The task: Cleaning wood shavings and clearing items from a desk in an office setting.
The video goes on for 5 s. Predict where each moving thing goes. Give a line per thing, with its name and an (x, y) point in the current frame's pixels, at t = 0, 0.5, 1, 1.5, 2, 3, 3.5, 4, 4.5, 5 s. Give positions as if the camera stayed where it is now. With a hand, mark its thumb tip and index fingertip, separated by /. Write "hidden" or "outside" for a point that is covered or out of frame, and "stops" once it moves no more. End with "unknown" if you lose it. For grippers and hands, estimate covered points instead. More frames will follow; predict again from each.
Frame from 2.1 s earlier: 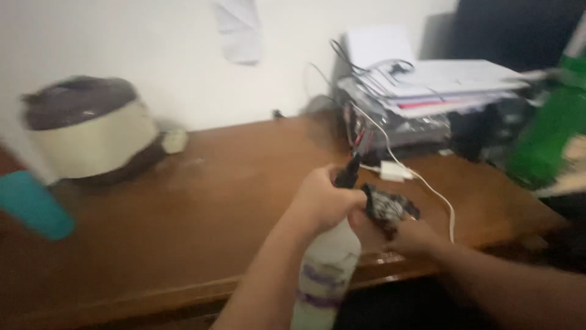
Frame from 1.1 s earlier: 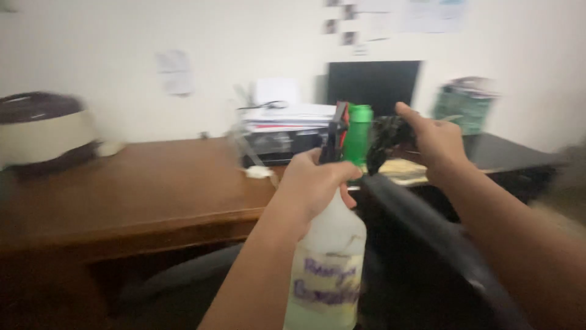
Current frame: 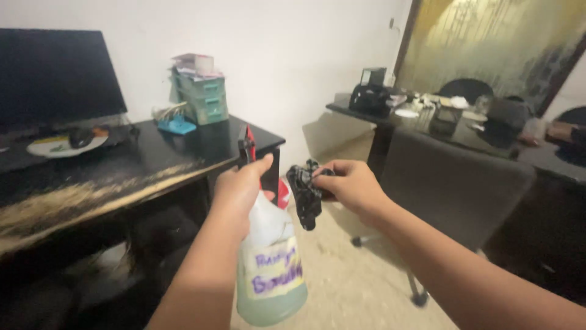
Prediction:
white spray bottle with red and black nozzle: (268, 243) (234, 151) (179, 131) (145, 136) (129, 122) (179, 105) (180, 109) (195, 112) (190, 115) (189, 114)
dark plaid cloth: (305, 191) (266, 128) (196, 124) (159, 131) stops
small clear plastic bag with brown contents: hidden hidden (176, 81) (147, 88) (150, 103) (208, 103) (209, 113) (229, 90) (215, 95) (213, 107)
left hand: (270, 154)/(269, 161) (231, 105)/(226, 116) (168, 100)/(163, 105) (142, 111)/(138, 117) (124, 100)/(112, 102) (171, 80)/(163, 83) (173, 86)/(162, 85) (190, 89)/(182, 90) (185, 92)/(175, 92) (184, 92)/(175, 94)
right hand: (316, 176)/(314, 176) (270, 121)/(269, 123) (197, 123)/(196, 121) (152, 100)/(154, 102) (148, 119)/(154, 121) (217, 105)/(213, 107) (217, 114)/(215, 117) (237, 89)/(234, 95) (222, 101)/(221, 100) (213, 113)/(210, 110)

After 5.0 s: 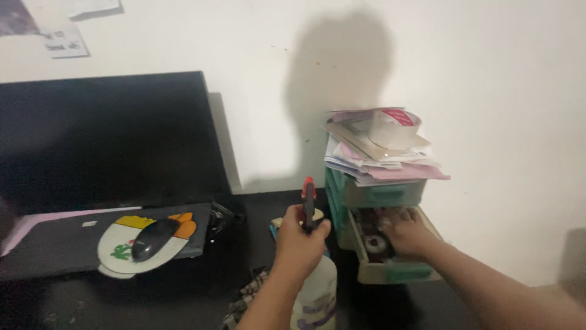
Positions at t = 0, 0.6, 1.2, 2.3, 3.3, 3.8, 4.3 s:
white spray bottle with red and black nozzle: (317, 284) (318, 282) (322, 288) (313, 284) (317, 299) (260, 272) (170, 274)
small clear plastic bag with brown contents: (389, 220) (404, 222) (398, 219) (398, 219) hidden hidden hidden
small plastic drawer with teal handle: (401, 267) (401, 267) (395, 254) (394, 252) (388, 215) stops
blue hole punch with cream lever: (277, 227) (277, 227) (277, 227) (277, 227) (277, 227) (304, 243) (296, 200)
left hand: (327, 222)/(310, 213) (333, 221)/(316, 211) (340, 227)/(325, 215) (327, 226)/(309, 215) (333, 231)/(316, 220) (264, 199)/(255, 199) (191, 209)/(187, 198)
right hand: (385, 228)/(381, 215) (411, 235)/(420, 236) (402, 260)/(421, 256) (403, 257)/(408, 230) (381, 228)/(391, 217) (318, 202)/(311, 212) (324, 178)/(321, 180)

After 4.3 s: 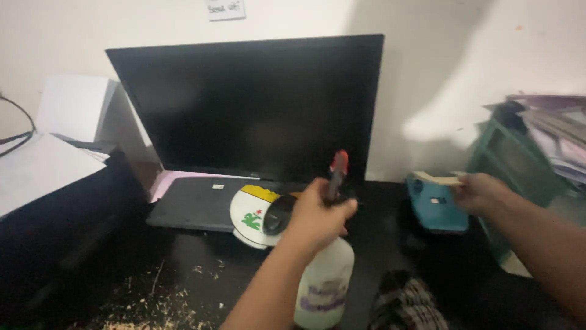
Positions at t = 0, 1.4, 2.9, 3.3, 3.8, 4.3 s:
white spray bottle with red and black nozzle: (328, 270) outside outside (326, 314) (329, 326) (329, 320)
dark plaid cloth: (405, 304) outside outside (418, 319) outside outside
blue hole punch with cream lever: (438, 204) (443, 218) stops
left hand: (355, 205)/(341, 190) outside (364, 274)/(353, 270) (334, 243)/(330, 224) (327, 259)/(325, 249) (325, 249)/(319, 229)
right hand: (462, 180)/(456, 182) outside outside (416, 315)/(429, 291) outside/(445, 308) outside/(478, 316)

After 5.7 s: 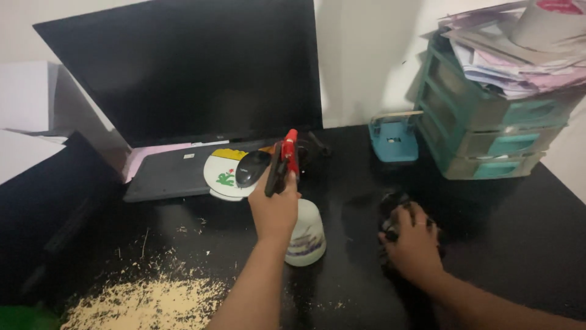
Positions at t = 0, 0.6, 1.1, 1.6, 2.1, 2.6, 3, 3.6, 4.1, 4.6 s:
white spray bottle with red and black nozzle: (306, 226) (306, 222) (308, 220) (314, 220) (304, 257) (278, 297) (280, 303) (282, 299) (280, 281) (286, 273)
dark plaid cloth: (398, 220) (369, 218) (378, 219) (385, 227) (425, 260) (366, 267) (359, 229) (368, 205) (387, 208) (407, 211)
left hand: (291, 171)/(282, 158) (292, 169)/(287, 160) (292, 167)/(290, 166) (314, 186)/(293, 167) (307, 212)/(293, 187) (292, 256)/(294, 240) (311, 256)/(303, 255) (299, 265)/(302, 262) (297, 240)/(298, 227) (302, 236)/(307, 230)
right hand: (385, 238)/(401, 209) (367, 260)/(364, 227) (387, 254)/(372, 229) (382, 264)/(379, 236) (417, 273)/(433, 235) (374, 292)/(366, 263) (372, 246)/(374, 223) (367, 228)/(368, 205) (375, 219)/(378, 198) (400, 230)/(397, 207)

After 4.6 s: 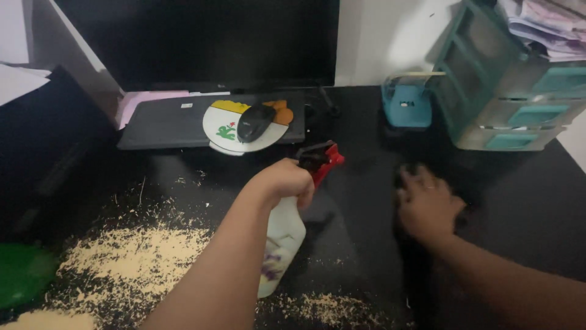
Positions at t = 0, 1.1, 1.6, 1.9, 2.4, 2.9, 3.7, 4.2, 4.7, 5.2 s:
white spray bottle with red and black nozzle: (284, 231) (280, 262) (282, 253) (279, 239) (271, 193) (290, 175) (294, 195) (265, 224) (245, 231) (256, 234)
dark plaid cloth: (410, 179) (515, 221) hidden hidden hidden (358, 111) (375, 136) (360, 148) (343, 163) (335, 190)
left hand: (303, 196)/(308, 190) (295, 235)/(294, 224) (297, 213)/(297, 195) (290, 190)/(287, 168) (284, 153)/(286, 143) (300, 147)/(305, 143) (308, 163)/(311, 147) (276, 186)/(278, 168) (255, 207)/(254, 201) (271, 210)/(272, 208)
right hand: (400, 197)/(400, 174) (486, 233)/(493, 208) (461, 229)/(460, 208) (402, 192)/(400, 176) (405, 161)/(412, 141) (362, 123)/(360, 105) (380, 148)/(376, 130) (359, 162)/(369, 144) (343, 185)/(341, 166) (311, 211)/(306, 190)

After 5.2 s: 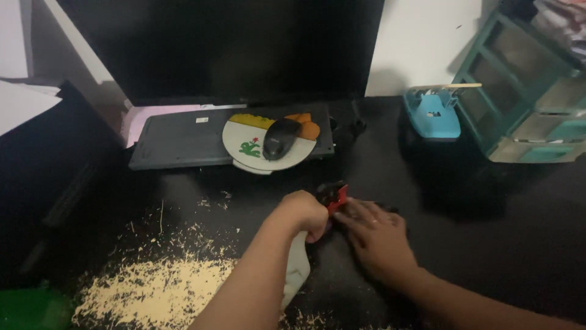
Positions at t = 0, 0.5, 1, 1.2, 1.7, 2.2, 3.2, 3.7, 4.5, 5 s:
white spray bottle with red and black nozzle: (297, 264) (299, 257) (250, 230) (237, 239) (239, 227) (232, 225) (255, 245) (192, 204) (186, 183) (186, 183)
dark plaid cloth: (375, 211) (383, 218) (368, 178) (307, 201) (345, 180) (379, 161) (340, 173) (298, 184) (349, 144) (391, 147)
left hand: (311, 237)/(311, 234) (308, 231)/(305, 225) (253, 167)/(248, 168) (238, 175)/(234, 165) (233, 165)/(231, 153) (242, 160)/(233, 162) (265, 200)/(265, 189) (164, 157)/(132, 137) (279, 247)/(195, 232) (277, 257)/(196, 233)
right hand: (350, 234)/(342, 211) (350, 234)/(342, 208) (359, 199)/(369, 180) (308, 222)/(304, 206) (333, 187)/(343, 167) (367, 184)/(373, 164) (340, 196)/(342, 175) (312, 210)/(303, 190) (344, 163)/(343, 145) (389, 167)/(388, 147)

